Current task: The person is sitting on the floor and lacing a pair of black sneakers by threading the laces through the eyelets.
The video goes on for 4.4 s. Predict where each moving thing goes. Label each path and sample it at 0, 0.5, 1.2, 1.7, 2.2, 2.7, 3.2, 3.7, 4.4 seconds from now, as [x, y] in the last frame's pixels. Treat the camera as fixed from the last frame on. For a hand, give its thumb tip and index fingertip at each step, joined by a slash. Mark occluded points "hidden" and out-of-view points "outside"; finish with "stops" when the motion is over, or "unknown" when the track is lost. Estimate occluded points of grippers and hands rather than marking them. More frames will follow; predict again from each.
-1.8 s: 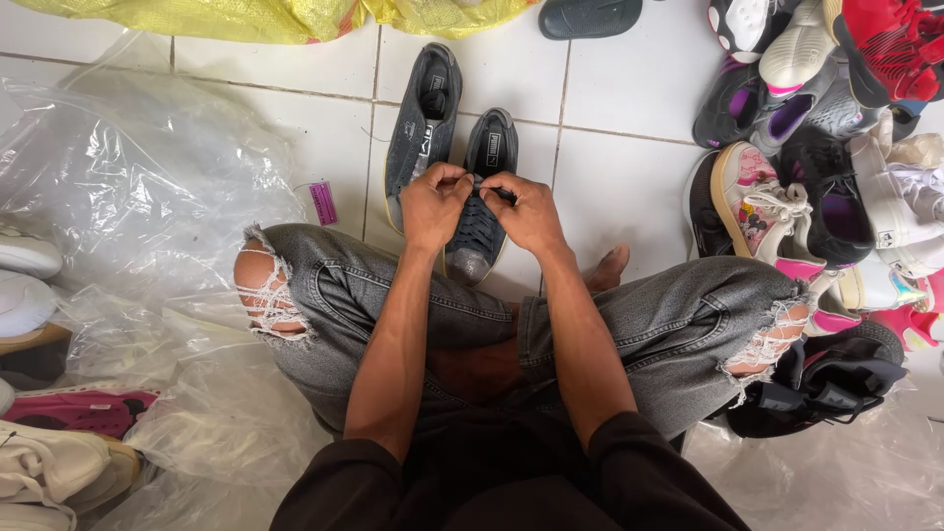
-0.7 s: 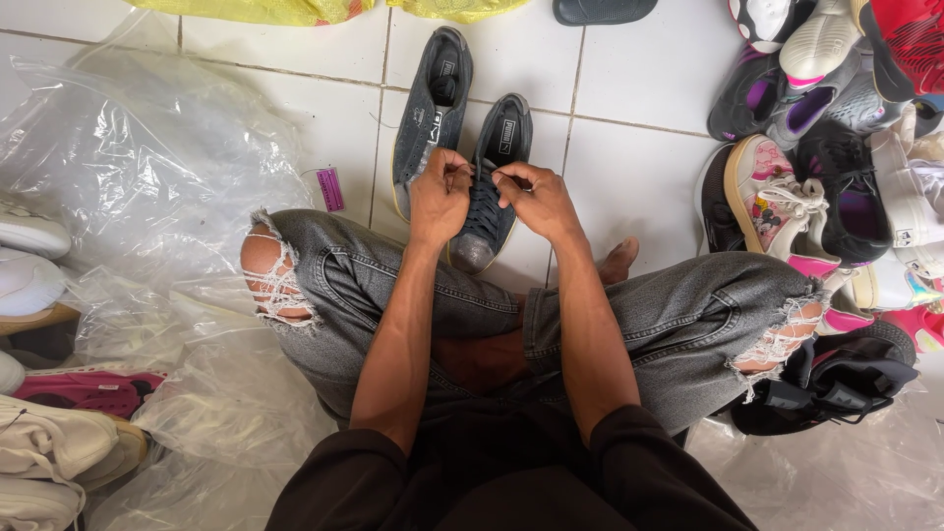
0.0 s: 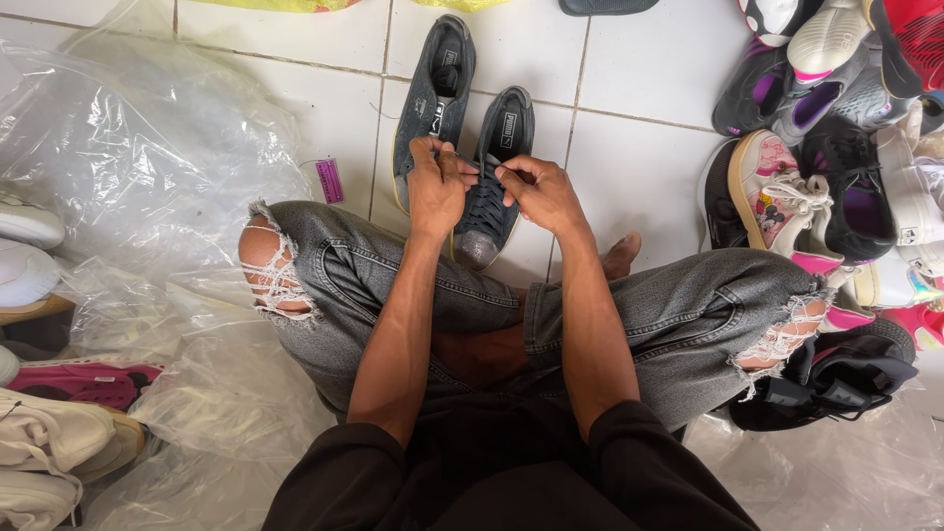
left hand: [445, 147]/[446, 147] [482, 169]/[477, 163] [464, 149]/[461, 144] [466, 159]/[475, 160] [489, 165]/[483, 164] [451, 150]/[460, 145] [452, 145]/[457, 137] [476, 159]/[478, 158] [461, 154]/[466, 141]
right hand: [502, 175]/[495, 179] [503, 176]/[496, 178] [506, 175]/[498, 178] [506, 175]/[498, 178] [507, 175]/[498, 179] [508, 173]/[500, 177] [512, 172]/[504, 170] [513, 164]/[503, 158] [503, 172]/[499, 164]

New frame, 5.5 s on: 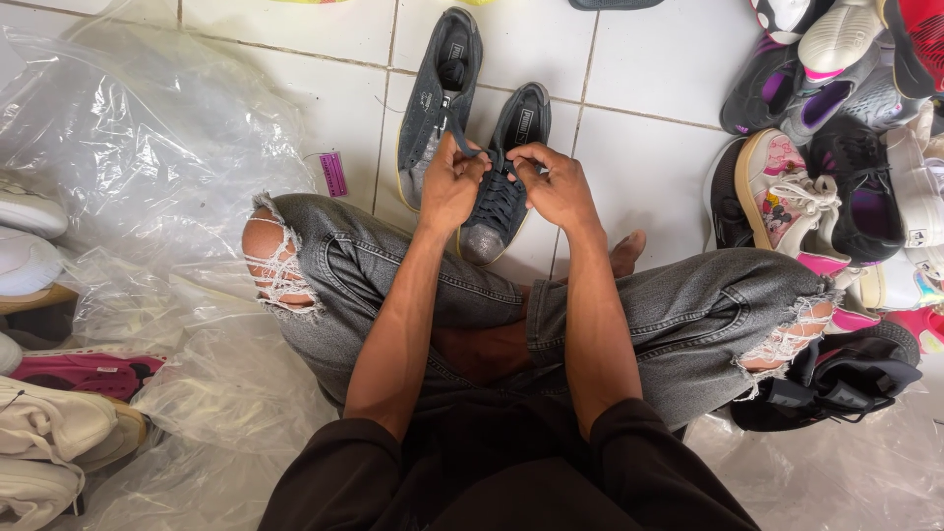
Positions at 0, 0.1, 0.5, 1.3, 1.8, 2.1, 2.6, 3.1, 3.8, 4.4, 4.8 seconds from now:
black sneaker with laces: [504, 176] [504, 176] [506, 177] [508, 177] [508, 169] [543, 163] [541, 176] [535, 133] [516, 148] [512, 153] [505, 188]
left hand: [479, 158]/[479, 152] [476, 154]/[476, 149] [453, 141]/[450, 126] [468, 141]/[468, 137] [476, 143]/[482, 157] [440, 135]/[452, 136] [455, 150]/[468, 155] [476, 141]/[457, 127] [455, 137]/[447, 145] [454, 141]/[442, 150] [500, 158]/[502, 160]
right hand: [521, 164]/[507, 160] [521, 166]/[507, 161] [517, 166]/[505, 163] [535, 163]/[521, 158] [539, 170]/[529, 162] [567, 167]/[565, 158] [564, 174]/[568, 149] [571, 157]/[583, 127] [564, 164]/[564, 129] [547, 170]/[563, 128] [530, 194]/[533, 155]

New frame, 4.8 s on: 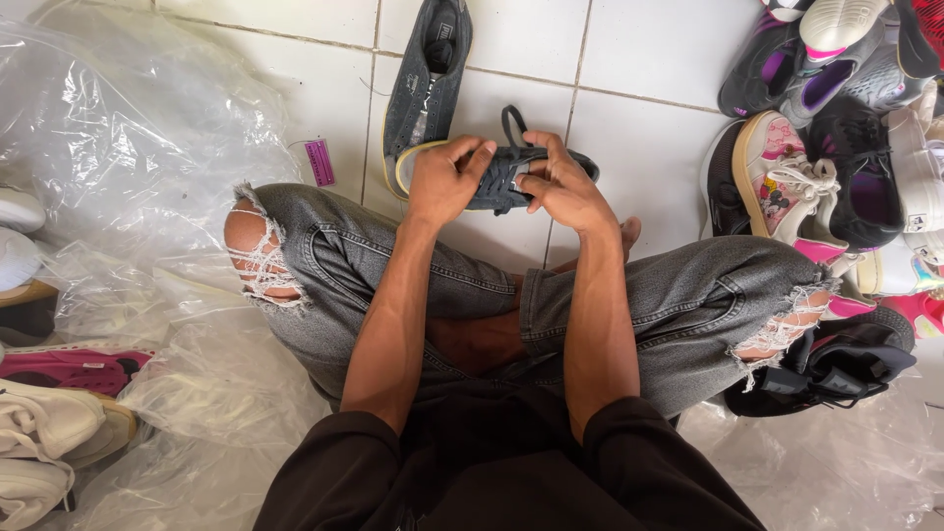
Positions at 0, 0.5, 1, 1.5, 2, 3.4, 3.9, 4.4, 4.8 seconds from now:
left hand: [492, 145]/[494, 147] [503, 166]/[508, 155] [495, 159]/[500, 150] [513, 187]/[523, 157] [501, 172]/[517, 161] [500, 191]/[512, 172] [493, 145]/[505, 139] [486, 146]/[500, 150] [495, 151]/[504, 145]
right hand: [524, 182]/[526, 141] [513, 188]/[503, 176] [529, 142]/[534, 147] [539, 135]/[538, 132] [512, 155]/[509, 148] [524, 141]/[516, 132] [504, 169]/[498, 159] [518, 151]/[510, 140] [518, 144]/[519, 141]

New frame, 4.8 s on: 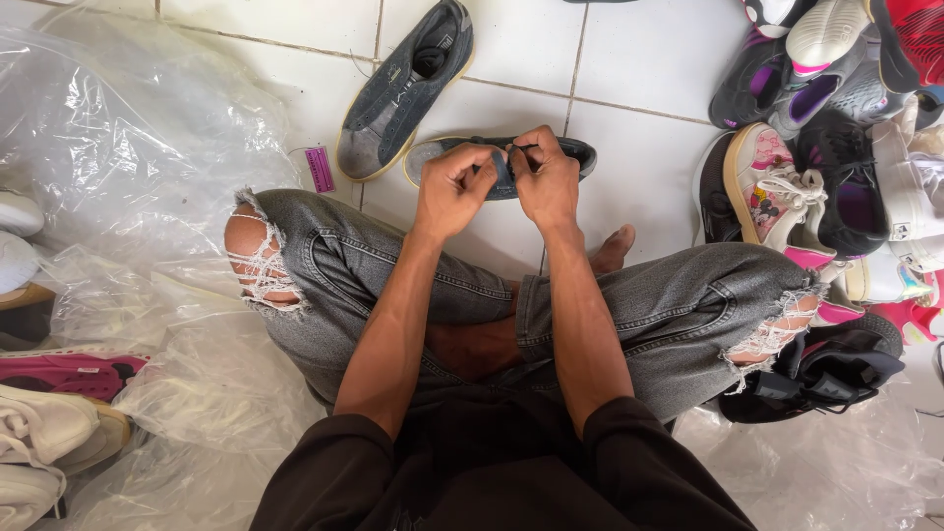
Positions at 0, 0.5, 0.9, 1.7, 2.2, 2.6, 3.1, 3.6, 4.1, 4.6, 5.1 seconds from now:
left hand: [493, 158]/[502, 153] [509, 171]/[514, 168] [479, 166]/[486, 175] [501, 169]/[507, 166] [493, 164]/[498, 161] [497, 174]/[501, 169] [495, 170]/[494, 159] [492, 168]/[494, 168] [501, 177]/[504, 171] [504, 174]/[510, 175] [513, 177]/[512, 166]
right hand: [516, 152]/[516, 149] [516, 154]/[515, 149] [518, 151]/[522, 145] [521, 156]/[521, 152] [518, 151]/[529, 149] [508, 149]/[526, 153] [514, 148]/[509, 158] [510, 169]/[515, 167] [514, 167]/[515, 154] [521, 162]/[524, 157] [547, 144]/[547, 136]

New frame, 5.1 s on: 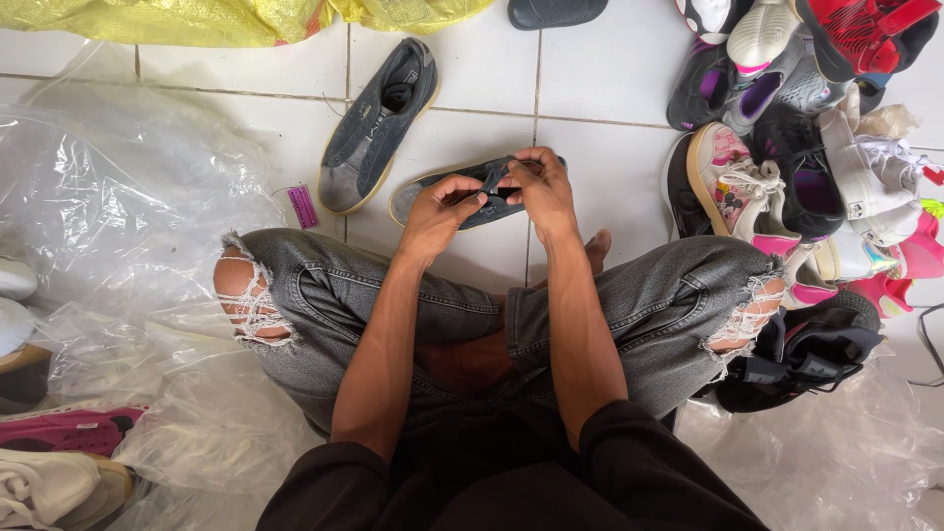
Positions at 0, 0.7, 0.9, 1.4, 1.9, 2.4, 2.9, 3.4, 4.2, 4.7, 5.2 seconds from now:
left hand: [485, 197]/[483, 187] [484, 200]/[489, 192] [478, 197]/[484, 194] [478, 196]/[487, 185] [478, 191]/[481, 187] [482, 194]/[485, 192] [478, 191]/[486, 190] [479, 194]/[488, 193] [416, 161]/[424, 156] [474, 193]/[473, 188] [479, 194]/[477, 192]
right hand: [513, 164]/[513, 156] [528, 144]/[528, 146] [536, 138]/[532, 144] [545, 131]/[540, 133] [497, 175]/[512, 167] [491, 179]/[506, 163] [492, 173]/[497, 173] [493, 180]/[500, 176] [488, 186]/[496, 172] [490, 179]/[494, 171] [495, 180]/[498, 173]

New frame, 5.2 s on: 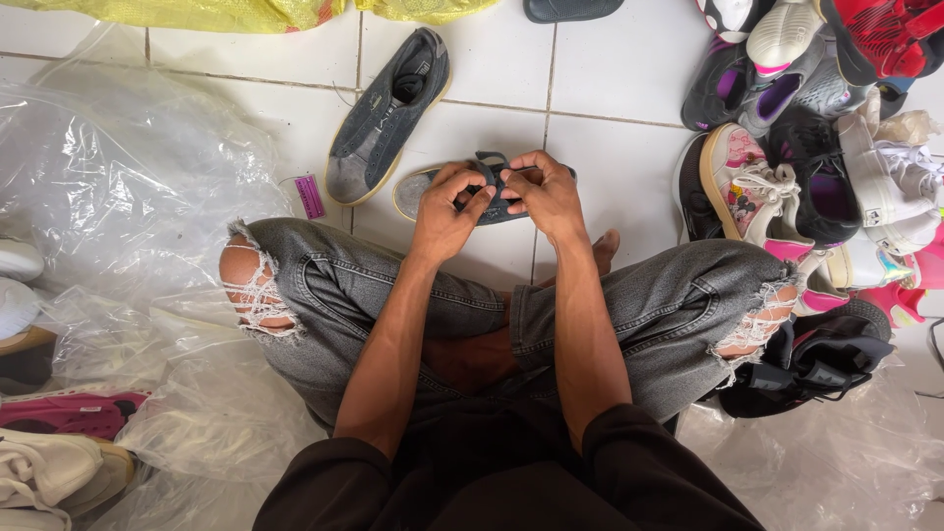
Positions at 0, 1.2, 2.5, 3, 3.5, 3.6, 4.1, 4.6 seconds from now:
left hand: [489, 190]/[487, 187] [488, 180]/[487, 177] [487, 185]/[498, 183] [473, 180]/[479, 169] [473, 183]/[472, 165] [476, 186]/[480, 173] [481, 187]/[488, 183] [483, 185]/[477, 175]
right hand: [505, 175]/[508, 169] [506, 187]/[501, 174] [505, 192]/[503, 180] [517, 193]/[514, 187] [525, 188]/[518, 175] [524, 177]/[523, 163] [513, 186]/[508, 184] [510, 199]/[504, 190]

